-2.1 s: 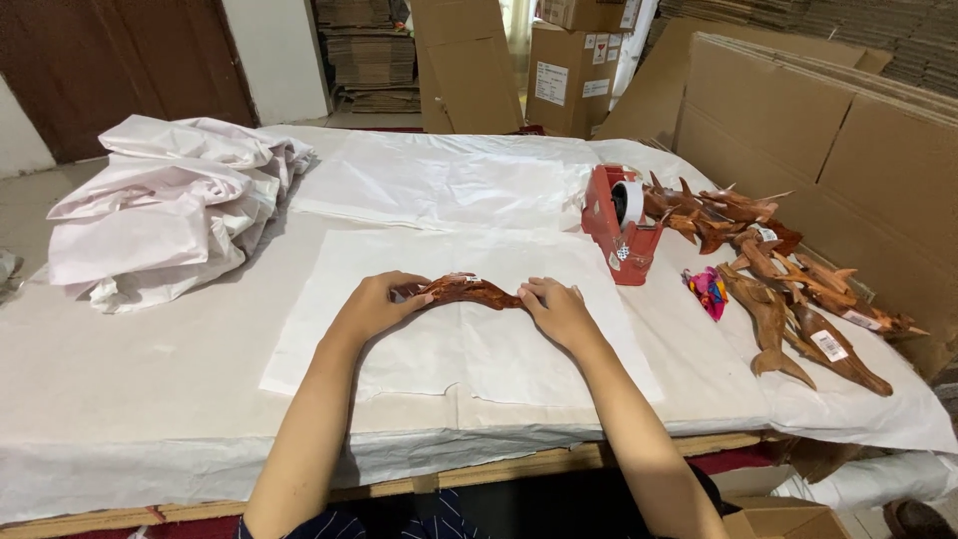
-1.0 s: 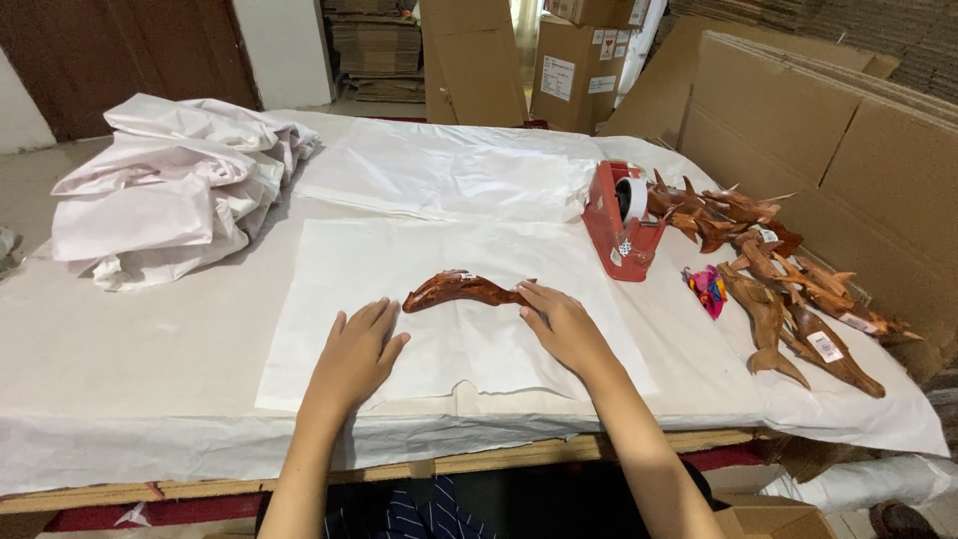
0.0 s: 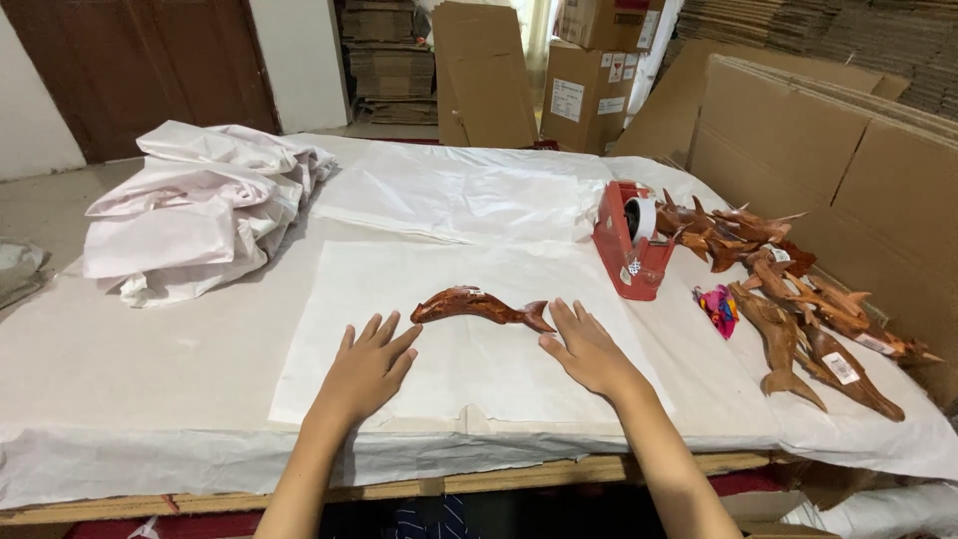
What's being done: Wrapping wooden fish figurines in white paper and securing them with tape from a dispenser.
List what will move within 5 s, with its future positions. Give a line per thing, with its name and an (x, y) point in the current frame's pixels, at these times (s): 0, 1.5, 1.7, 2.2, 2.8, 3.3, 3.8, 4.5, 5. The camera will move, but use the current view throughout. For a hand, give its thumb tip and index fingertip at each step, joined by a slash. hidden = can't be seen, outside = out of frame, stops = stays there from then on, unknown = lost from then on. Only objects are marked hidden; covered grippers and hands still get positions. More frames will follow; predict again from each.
white wrapping paper sheet: (467, 329) (469, 303) (468, 307) (471, 343) (470, 352) stops
left hand: (415, 349)/(418, 332) (331, 278)/(333, 283) (310, 280)/(325, 289) (322, 278)/(333, 281) (366, 323)/(361, 293) (366, 323)/(360, 293) (318, 346)/(336, 320) (275, 448)/(310, 411) (271, 426)/(306, 404)
right hand: (538, 333)/(551, 307) (604, 289)/(602, 286) (615, 283)/(609, 289) (616, 278)/(596, 284) (547, 360)/(532, 331) (548, 364)/(533, 326) (623, 404)/(599, 360) (676, 428)/(635, 403) (673, 408)/(636, 395)

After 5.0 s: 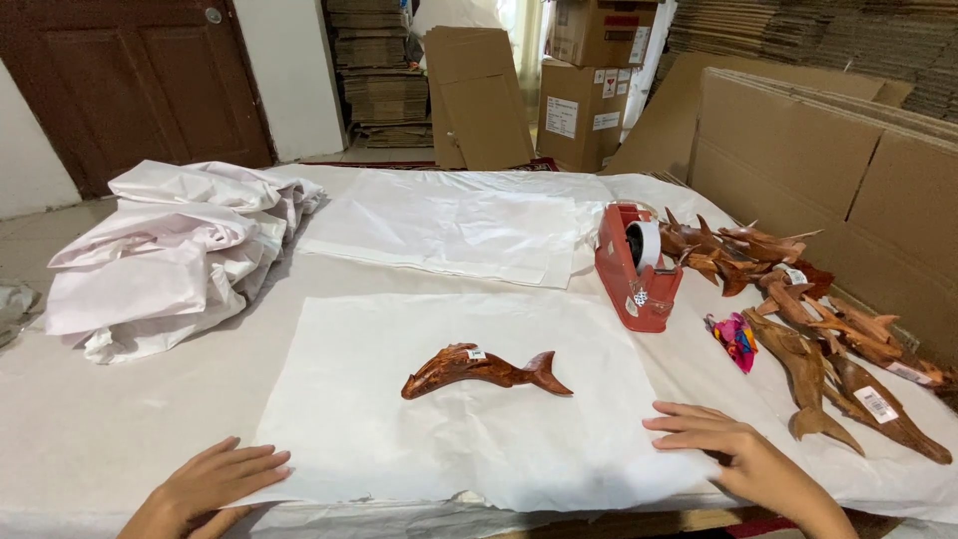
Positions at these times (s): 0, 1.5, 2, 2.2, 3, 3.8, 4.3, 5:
white wrapping paper sheet: (467, 395) (466, 351) (468, 350) (466, 352) (465, 348) (465, 347) (465, 337) (456, 334)
left hand: (247, 495)/(287, 467) (298, 334)/(282, 366) (308, 347)/(294, 359) (311, 358)/(294, 354) (487, 381)/(484, 352) (490, 390)/(481, 349) (490, 398)/(483, 355) (475, 384)/(477, 350)
right hand: (694, 457)/(652, 444) (628, 329)/(619, 335) (617, 344)/(624, 358) (615, 354)/(628, 366) (608, 327)/(601, 309) (494, 312)/(490, 295) (498, 295)/(493, 281) (548, 308)/(540, 280)

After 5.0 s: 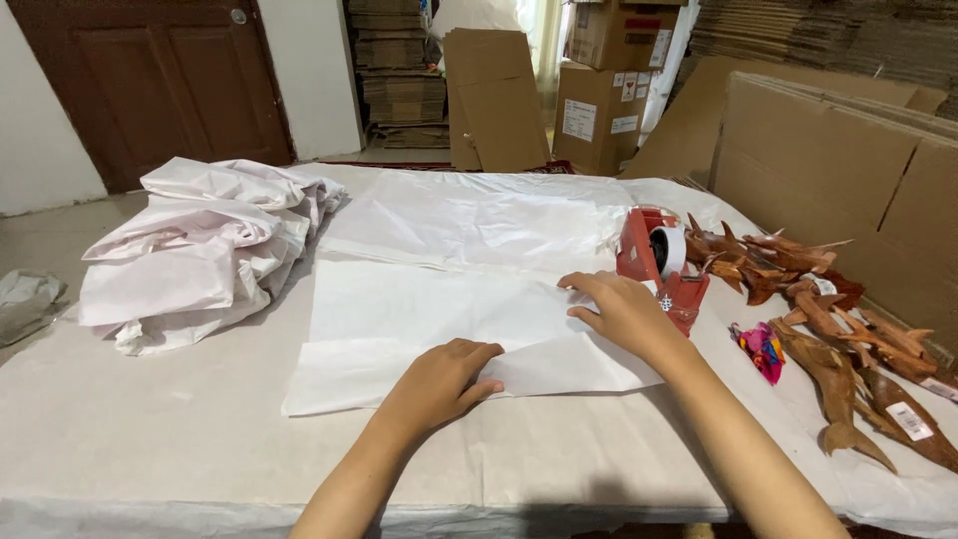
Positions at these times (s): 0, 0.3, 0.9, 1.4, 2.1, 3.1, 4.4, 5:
white wrapping paper sheet: (479, 335) (468, 348) (479, 351) (473, 345) (477, 337) (476, 344) (478, 373) (470, 375)
left hand: (498, 386)/(500, 352) (505, 396)/(499, 354) (508, 404)/(501, 358) (504, 404)/(500, 356) (504, 399)/(496, 360) (504, 383)/(493, 351) (351, 337)/(349, 264) (269, 362)/(288, 355)
right hand: (572, 311)/(564, 283) (583, 356)/(578, 329) (649, 363)/(649, 370) (551, 315)/(546, 283) (573, 307)/(573, 298) (535, 351)/(528, 330) (520, 386)/(519, 385) (570, 394)/(564, 386)

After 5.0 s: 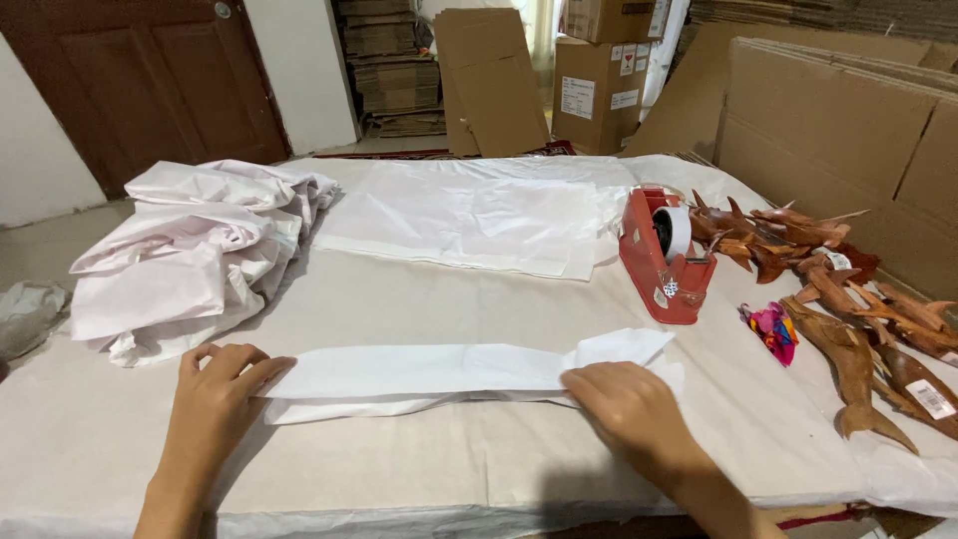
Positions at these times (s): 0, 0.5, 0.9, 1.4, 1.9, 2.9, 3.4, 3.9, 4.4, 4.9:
white wrapping paper sheet: (472, 373) (476, 384) (481, 383) (485, 396) (486, 397) (475, 391) (482, 393) (481, 388) (479, 385) (493, 369)
left hand: (266, 368)/(284, 361) (272, 395)/(283, 398) (294, 393)/(293, 375) (295, 399)/(292, 395) (293, 396)/(303, 379) (229, 400)/(233, 370) (482, 389)/(487, 373) (455, 410)/(485, 387) (462, 407)/(482, 384) (470, 414)/(495, 359)
right hand: (574, 389)/(568, 381) (648, 407)/(640, 400) (652, 387)/(638, 340) (710, 429)/(681, 403) (560, 453)/(567, 393) (511, 416)/(494, 406) (493, 434)/(503, 412) (522, 402)/(485, 376) (501, 397)/(489, 363) (512, 374)/(500, 344)

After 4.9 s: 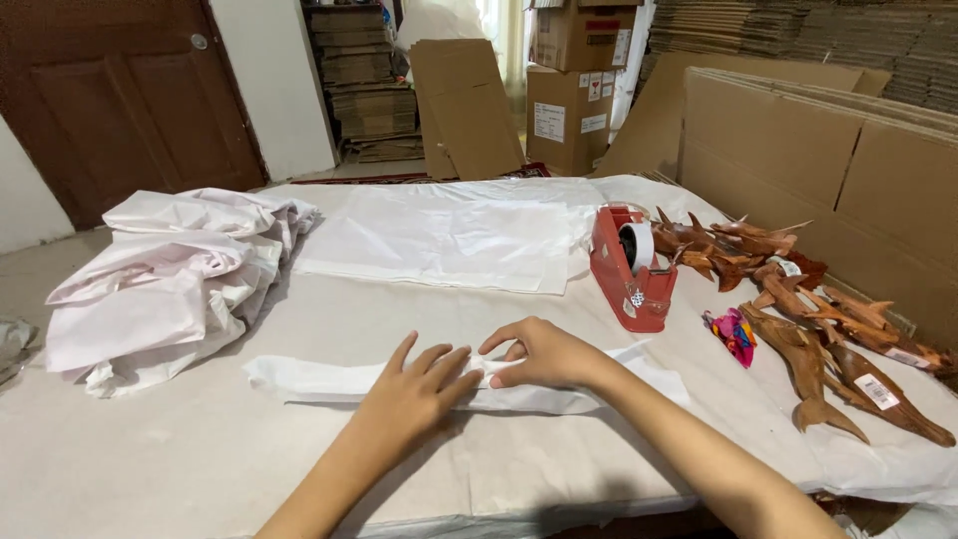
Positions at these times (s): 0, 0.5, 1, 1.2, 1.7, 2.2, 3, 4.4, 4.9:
white wrapping paper sheet: (473, 382) (495, 381) (495, 389) (492, 389) (498, 401) (504, 417) (492, 418) (479, 394) (484, 392)
left hand: (452, 427)/(475, 372) (455, 381)/(479, 367) (478, 403)/(483, 371) (488, 416)/(502, 385) (485, 422)/(501, 401) (484, 430)/(500, 414) (470, 438)/(479, 431) (515, 538)/(509, 517) (501, 500)/(473, 517)
right hand: (491, 385)/(480, 357) (530, 350)/(519, 353) (613, 426)/(590, 388) (633, 444)/(613, 419) (667, 521)/(687, 402) outside/(728, 479) outside (541, 528)/outside (567, 500)/(567, 473)

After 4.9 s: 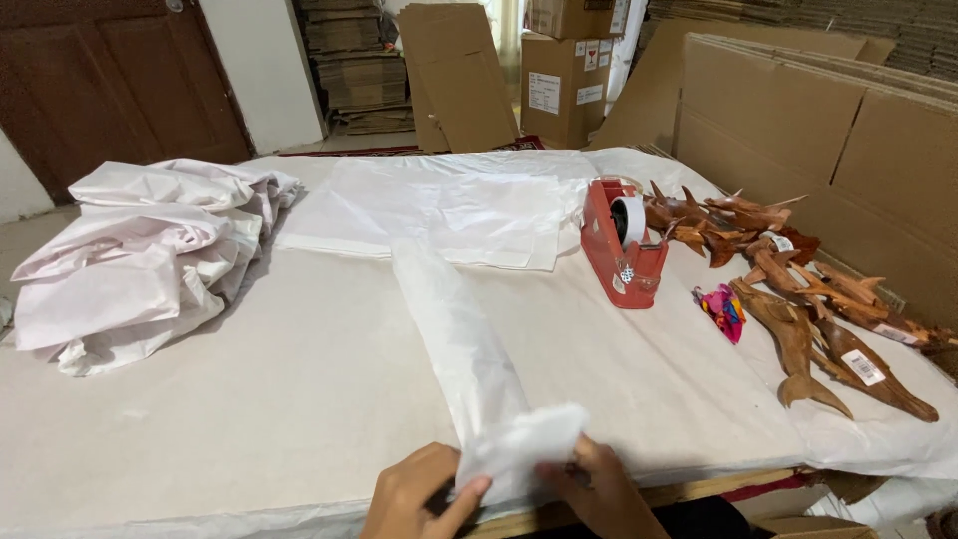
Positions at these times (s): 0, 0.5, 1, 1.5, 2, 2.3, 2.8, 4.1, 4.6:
white wrapping paper sheet: (473, 370) (472, 369) (471, 369) (472, 367) (476, 365) (477, 369) (473, 365) (469, 364) (451, 364)
left hand: (488, 479)/(459, 495) (471, 438)/(460, 424) (468, 412)/(464, 376) (457, 400)/(447, 362) (442, 330)/(430, 316) (437, 335)/(423, 316) (432, 325)/(424, 301) (455, 314)/(454, 311) (436, 311)/(436, 307)
right hand: (556, 475)/(556, 449) (529, 427)/(545, 410) (528, 456)/(511, 407) (503, 496)/(501, 406) (500, 491)/(504, 408) (494, 491)/(492, 408) (496, 498)/(481, 419) (489, 487)/(474, 425) (487, 477)/(468, 423)

